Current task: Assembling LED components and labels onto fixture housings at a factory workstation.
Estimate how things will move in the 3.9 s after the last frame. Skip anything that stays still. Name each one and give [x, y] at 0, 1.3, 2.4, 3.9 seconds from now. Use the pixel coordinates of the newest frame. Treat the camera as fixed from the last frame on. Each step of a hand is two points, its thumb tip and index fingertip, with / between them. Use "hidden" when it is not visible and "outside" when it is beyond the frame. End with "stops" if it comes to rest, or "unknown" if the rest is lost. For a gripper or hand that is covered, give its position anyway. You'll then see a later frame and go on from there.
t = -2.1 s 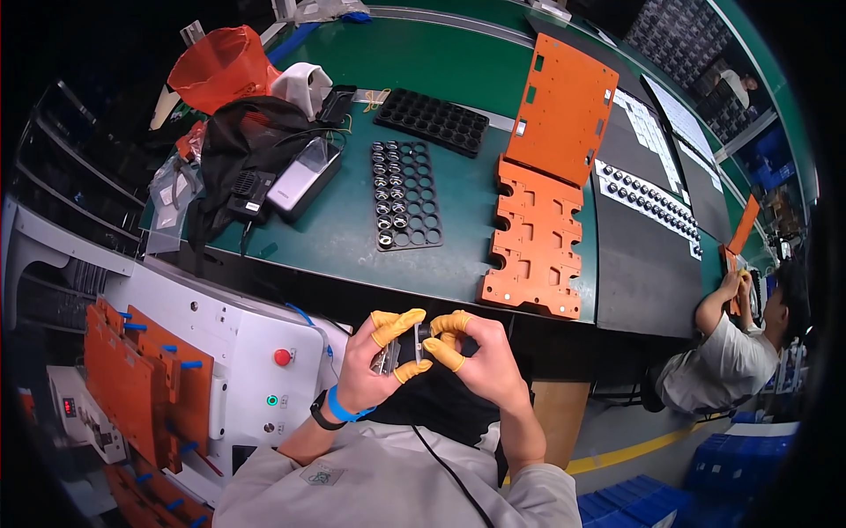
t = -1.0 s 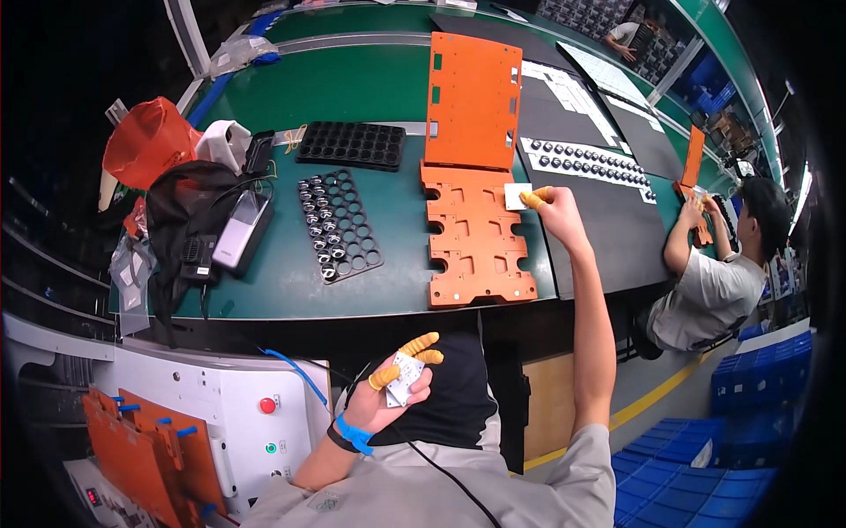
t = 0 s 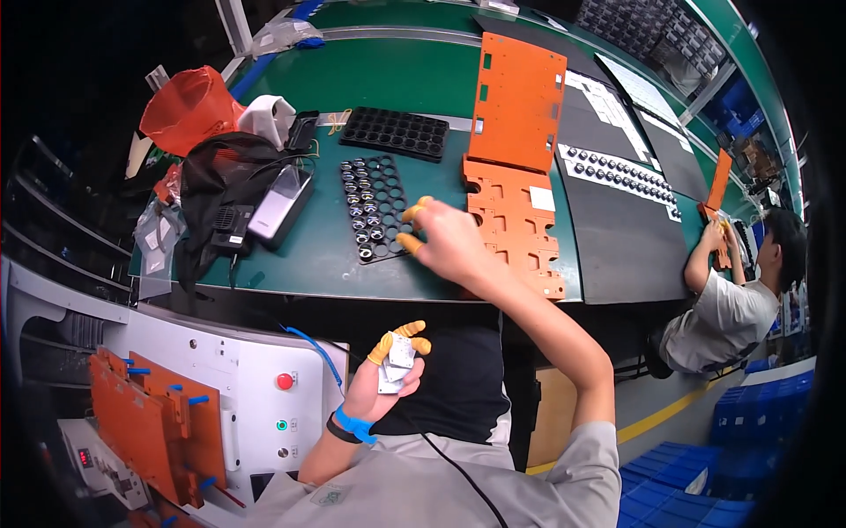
white square LED board: hidden [414, 321] [489, 311] [545, 229]
white square LED board: [395, 366] [393, 348] [450, 356] [382, 354]
left hand: [386, 335]/[420, 325] [390, 323]/[415, 292] [436, 317]/[479, 328] [368, 339]/[396, 310]
right hand: [405, 234]/[412, 218] [435, 324]/[428, 292] [503, 312]/[514, 289] [364, 227]/[382, 217]

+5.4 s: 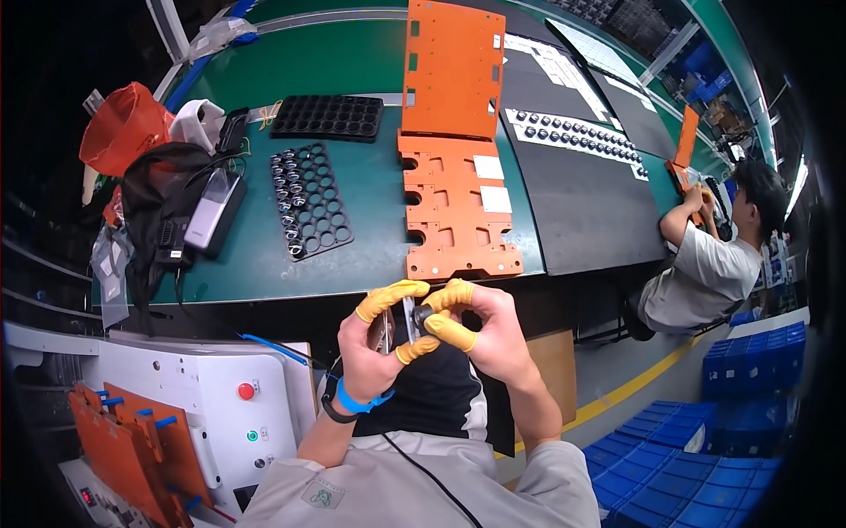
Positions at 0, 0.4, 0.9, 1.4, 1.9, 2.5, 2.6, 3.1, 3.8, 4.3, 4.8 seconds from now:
white square LED board: [410, 319] [411, 318] [465, 279] [503, 237] stops
white square LED board: hidden hidden hidden hidden hidden [320, 316] [325, 311] [339, 309] [361, 309] [433, 270] [392, 184]
white square LED board: [382, 333] [386, 336] [372, 323] [359, 312] [314, 313] [301, 330] [303, 326] [311, 337] [328, 337] [374, 294] [353, 201]
black round lens: hidden hidden hidden hidden hidden [305, 203] [314, 229] [351, 304] [371, 302] [438, 265] hidden
left hand: [436, 350]/[408, 286] [435, 339]/[415, 287] [439, 324]/[423, 271] [395, 304]/[387, 283] [316, 313]/[328, 274] [301, 322]/[316, 282] [303, 324]/[314, 279] [360, 339]/[315, 288] [384, 331]/[343, 281] [407, 278]/[397, 251] [373, 188]/[365, 187]
right hand: [427, 324]/[429, 311] [421, 328]/[431, 309] [475, 279]/[480, 274] [509, 235]/[519, 253] [371, 227]/[385, 217] [302, 213]/[317, 194] [312, 242]/[321, 223] [366, 319]/[359, 293] [386, 319]/[381, 293] [425, 282]/[435, 256] [447, 289]/[457, 250]

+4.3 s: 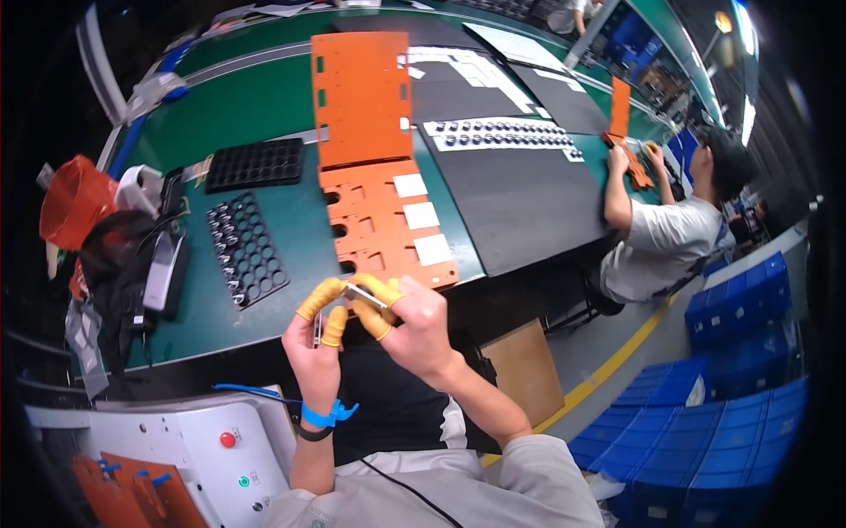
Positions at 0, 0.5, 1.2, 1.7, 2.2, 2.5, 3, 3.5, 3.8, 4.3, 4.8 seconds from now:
white square LED board: [366, 296] [317, 221] [342, 195] stops
white square LED board: hidden hidden hidden hidden [260, 342] [250, 342] [258, 335] [277, 339] [283, 337] [338, 327] [347, 266]
white square LED board: [317, 329] [284, 244] [276, 290] [271, 323] [260, 361] [253, 361] [247, 352] [263, 355] [271, 353] [298, 338] hidden
black round lens: hidden hidden hidden hidden hidden [235, 244] [273, 329] [290, 331] [297, 336] [334, 316] hidden
left hand: [344, 309]/[331, 284] [300, 229]/[293, 229] [326, 203]/[317, 205] [271, 334]/[280, 294] [232, 336]/[277, 317] [217, 338]/[270, 318] [244, 347]/[266, 308] [293, 365]/[270, 306] [297, 368]/[283, 309] [298, 330]/[319, 304] [330, 269]/[320, 264]
right hand: [361, 308]/[365, 283] [385, 311]/[386, 272] [363, 332]/[361, 299] [290, 270]/[292, 246] [242, 236]/[251, 225] [237, 255]/[244, 236] [291, 339]/[275, 311] [300, 344]/[298, 325] [309, 351]/[307, 326] [346, 331]/[341, 302] [379, 314]/[379, 280]

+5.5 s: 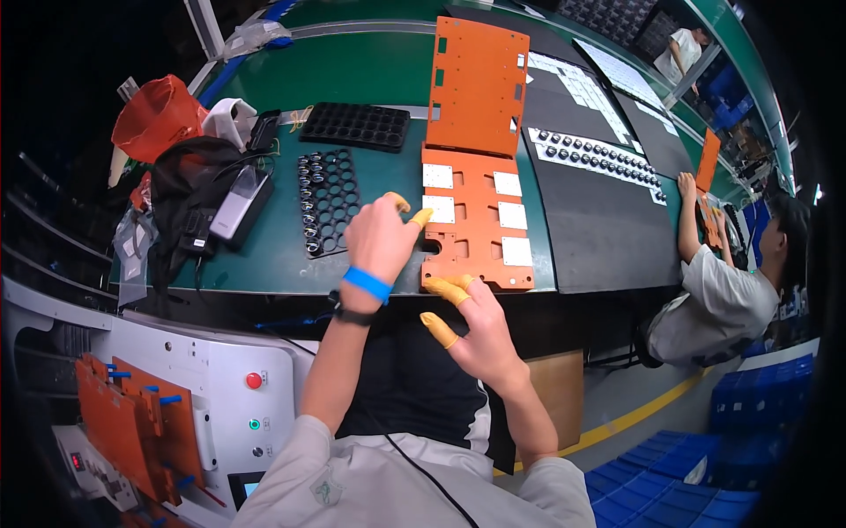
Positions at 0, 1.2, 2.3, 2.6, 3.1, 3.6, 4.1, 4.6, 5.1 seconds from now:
white square LED board: hidden [260, 288] [311, 305] [333, 306] [346, 304] [364, 313] [415, 301] [422, 246] [430, 253]
black round lens: hidden [314, 193] [320, 292] [343, 292] [355, 289] [373, 301] [416, 292] hidden hidden
left hand: [418, 212]/[399, 210] [248, 317]/[250, 245] [335, 347]/[293, 274] [353, 341]/[318, 276] [364, 336]/[334, 268] [384, 352]/[358, 284] [399, 315]/[384, 273] [414, 244]/[399, 250] [423, 246]/[408, 253]
right hand: [431, 315]/[436, 280] [311, 201]/[324, 186] [333, 308]/[319, 272] [354, 305]/[345, 280] [364, 303]/[360, 282] [374, 316]/[376, 292] [403, 307]/[411, 281] [459, 308]/[475, 268] [487, 289]/[495, 256]

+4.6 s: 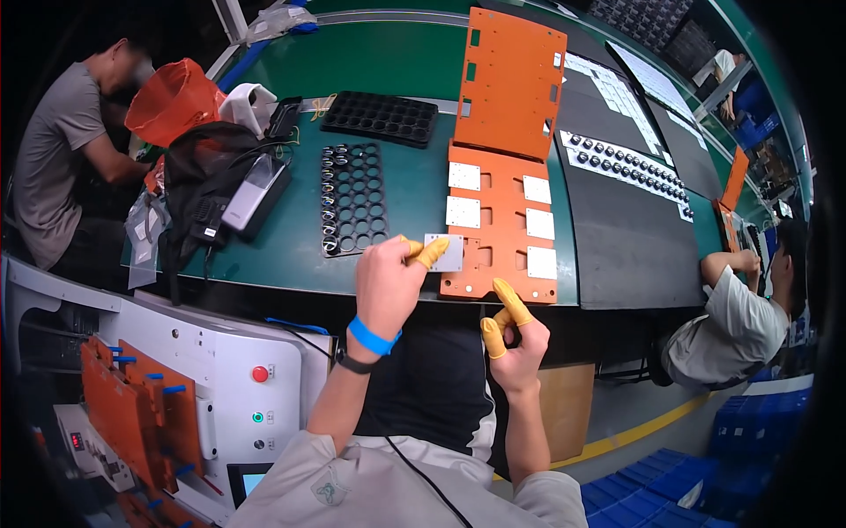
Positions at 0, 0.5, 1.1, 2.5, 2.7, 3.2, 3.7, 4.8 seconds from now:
white square LED board: [444, 252] [452, 258] [462, 253] hidden hidden hidden hidden hidden
orange hinged fixture: [501, 226] [501, 226] [502, 221] [521, 215] [508, 197] [116, 438] [121, 499] [128, 513]
orange hinged fixture: [124, 416] [124, 416] [124, 416] [124, 416] [124, 416] [124, 416] hidden [87, 380]
left hand: [436, 249]/[419, 254] [445, 251]/[429, 257] [465, 245]/[433, 265] [485, 261]/[459, 263] [442, 340]/[416, 289] outside outside outside
right hand: [478, 320]/[498, 280] [509, 303]/[521, 270] [544, 89]/[565, 85] [564, 239]/[558, 214] [566, 272]/[557, 232] [176, 413]/[169, 409] [152, 412]/[145, 387] [127, 363]/[110, 326]

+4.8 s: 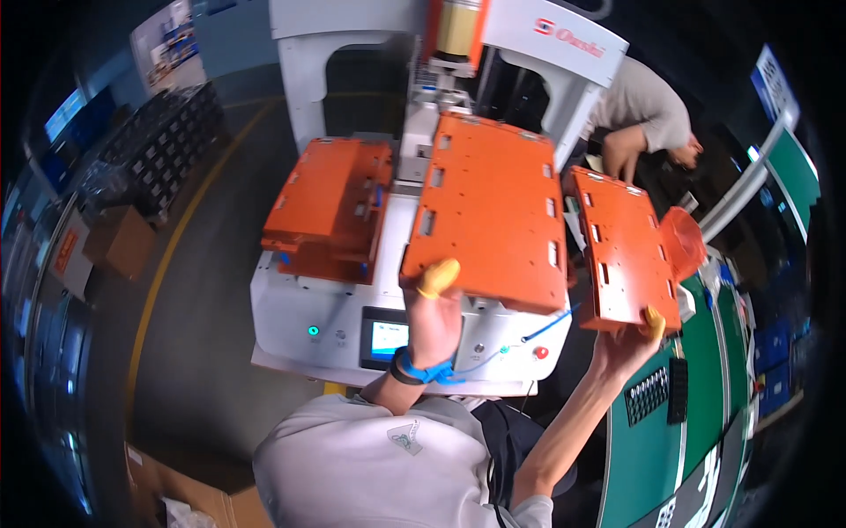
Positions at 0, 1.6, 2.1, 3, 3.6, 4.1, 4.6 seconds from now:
orange hinged fixture: [489, 214] [515, 209] [525, 223] [532, 222] [532, 232] stops
orange hinged fixture: [625, 251] outside outside outside outside outside outside
left hand: [437, 268]/[430, 242] [504, 213]/[513, 222] [498, 220]/[525, 251] [518, 224]/[529, 249] [594, 297]/[607, 291] [621, 334]/[632, 332] [622, 350]/[632, 353]
right hand: [652, 310]/[650, 283] outside outside outside outside outside outside

